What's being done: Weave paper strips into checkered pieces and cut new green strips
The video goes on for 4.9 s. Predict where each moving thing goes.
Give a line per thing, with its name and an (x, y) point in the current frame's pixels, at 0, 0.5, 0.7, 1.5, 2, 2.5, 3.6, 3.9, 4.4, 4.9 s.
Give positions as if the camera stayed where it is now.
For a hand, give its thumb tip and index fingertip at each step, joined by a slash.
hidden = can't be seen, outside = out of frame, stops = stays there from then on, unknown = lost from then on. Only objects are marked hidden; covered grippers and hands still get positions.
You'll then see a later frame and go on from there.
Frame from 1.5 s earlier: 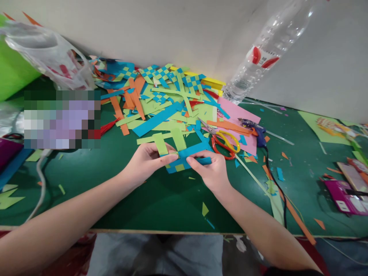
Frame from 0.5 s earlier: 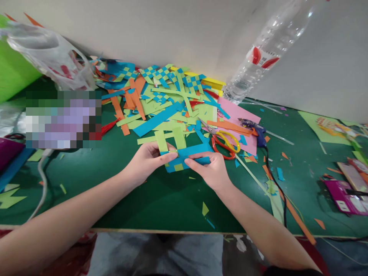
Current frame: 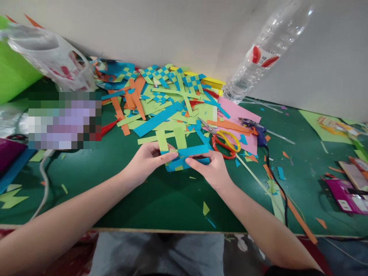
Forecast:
blue and green woven paper piece: (178, 153) (178, 155) (176, 153) (154, 129) (156, 127) (155, 125) (157, 127) (157, 126) (156, 124) (157, 129)
scissors with red and yellow handles: (219, 138) (219, 138) (219, 138) (218, 136) (224, 127) (199, 140) (196, 139) (199, 137) (203, 135) (196, 140)
left hand: (179, 154)/(177, 153) (181, 161)/(177, 152) (178, 156)/(175, 151) (153, 125)/(152, 126) (153, 129)/(150, 124) (155, 131)/(153, 125) (159, 134)/(157, 130) (157, 131)/(155, 126) (157, 130)/(155, 126) (161, 135)/(158, 133)
right hand: (185, 159)/(186, 159) (185, 160)/(187, 158) (191, 152)/(189, 154) (217, 141)/(222, 135) (224, 135)/(234, 128) (201, 150)/(209, 130) (200, 148)/(202, 133) (202, 146)/(205, 132) (203, 146)/(213, 127) (197, 151)/(203, 131)

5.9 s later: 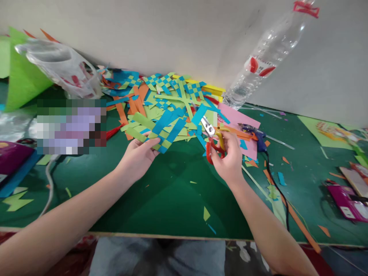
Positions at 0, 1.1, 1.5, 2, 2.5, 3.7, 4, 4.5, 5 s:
blue and green woven paper piece: (161, 132) (164, 156) (164, 152) (162, 136) (162, 137) (162, 137) stops
scissors with red and yellow handles: (213, 136) (217, 146) (217, 135) (226, 135) (196, 148) stops
left hand: (162, 138)/(156, 134) (158, 157)/(163, 156) (160, 154)/(162, 152) (165, 139)/(162, 134) (166, 141)/(165, 138) (167, 144)/(163, 142) stops
right hand: (210, 147)/(217, 134) (213, 151)/(224, 134) (215, 142)/(223, 131) (218, 145)/(236, 125) (196, 158)/(203, 140) (197, 160)/(201, 142) (197, 160)/(201, 142) stops

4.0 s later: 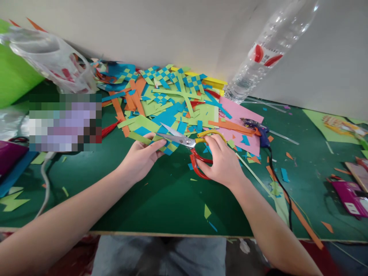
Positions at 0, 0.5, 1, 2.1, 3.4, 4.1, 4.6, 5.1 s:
blue and green woven paper piece: (160, 133) (158, 132) (157, 132) (163, 141) (163, 137) stops
scissors with red and yellow handles: (196, 146) (195, 146) (195, 146) (224, 128) (200, 149) (199, 150) stops
left hand: (166, 140)/(164, 138) (166, 139)/(164, 137) (166, 139)/(161, 138) (167, 144)/(169, 139) (160, 140)/(156, 139) stops
right hand: (197, 157)/(201, 138) (197, 158)/(199, 140) (199, 157)/(200, 141) (220, 140)/(220, 122) (203, 159)/(200, 146) stops

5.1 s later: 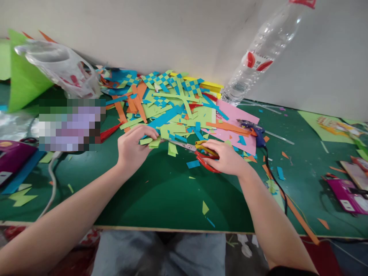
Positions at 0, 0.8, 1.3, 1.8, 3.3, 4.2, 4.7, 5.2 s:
blue and green woven paper piece: (164, 138) (166, 136) (166, 126) (167, 124) (167, 139) (159, 138) (161, 137) (161, 132)
scissors with red and yellow handles: (198, 151) (197, 149) (219, 124) (217, 127) (197, 140) (198, 141) (212, 130) (240, 123)
left hand: (162, 139)/(156, 141) (158, 139)/(155, 139) (152, 132)/(155, 128) (152, 137)/(162, 129) (162, 136)/(158, 122) (152, 131)/(151, 129) (151, 130)/(148, 123) (151, 129)/(148, 124)
right hand: (202, 159)/(197, 147) (201, 158)/(197, 147) (215, 135)/(217, 127) (213, 136)/(218, 128) (202, 147)/(203, 134) (201, 149)/(206, 135) (210, 141)/(220, 126) (238, 124)/(234, 128)

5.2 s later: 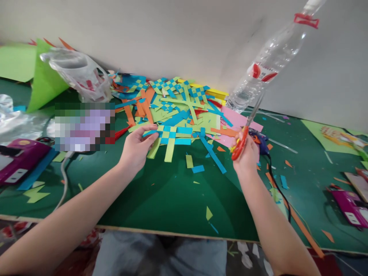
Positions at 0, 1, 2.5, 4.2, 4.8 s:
blue and green woven paper piece: (169, 137) (172, 140) (163, 136) (164, 131) (166, 135)
scissors with red and yellow handles: (245, 132) (247, 133) (211, 142) (206, 147) (203, 149)
left hand: (160, 134)/(157, 129) (160, 136)/(165, 131) (165, 142)/(162, 132) (163, 136)/(155, 143) (166, 140)/(163, 139)
right hand: (243, 133)/(239, 136) (245, 132)/(243, 138) (209, 153)/(214, 138) (207, 156)/(211, 139) (205, 157)/(207, 140)

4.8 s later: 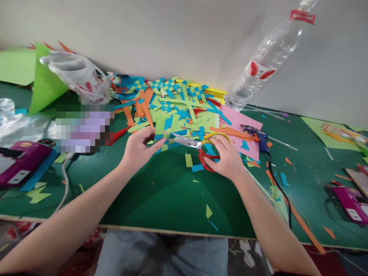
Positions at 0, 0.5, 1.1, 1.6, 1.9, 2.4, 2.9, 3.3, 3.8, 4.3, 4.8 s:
blue and green woven paper piece: (165, 134) (166, 136) (166, 138) (167, 138) (168, 141) stops
scissors with red and yellow handles: (202, 147) (201, 148) (201, 149) (200, 150) (200, 150) (200, 151) (199, 151) (200, 152) (200, 151) (201, 149) (215, 137)
right hand: (204, 156)/(206, 139) (204, 157)/(206, 140) (204, 158)/(205, 142) (203, 159)/(204, 143) (203, 159)/(203, 144) (203, 161)/(203, 146) (203, 162)/(202, 147) (203, 161)/(201, 147) (203, 160)/(202, 147) (206, 157)/(205, 145) (213, 147)/(220, 134)

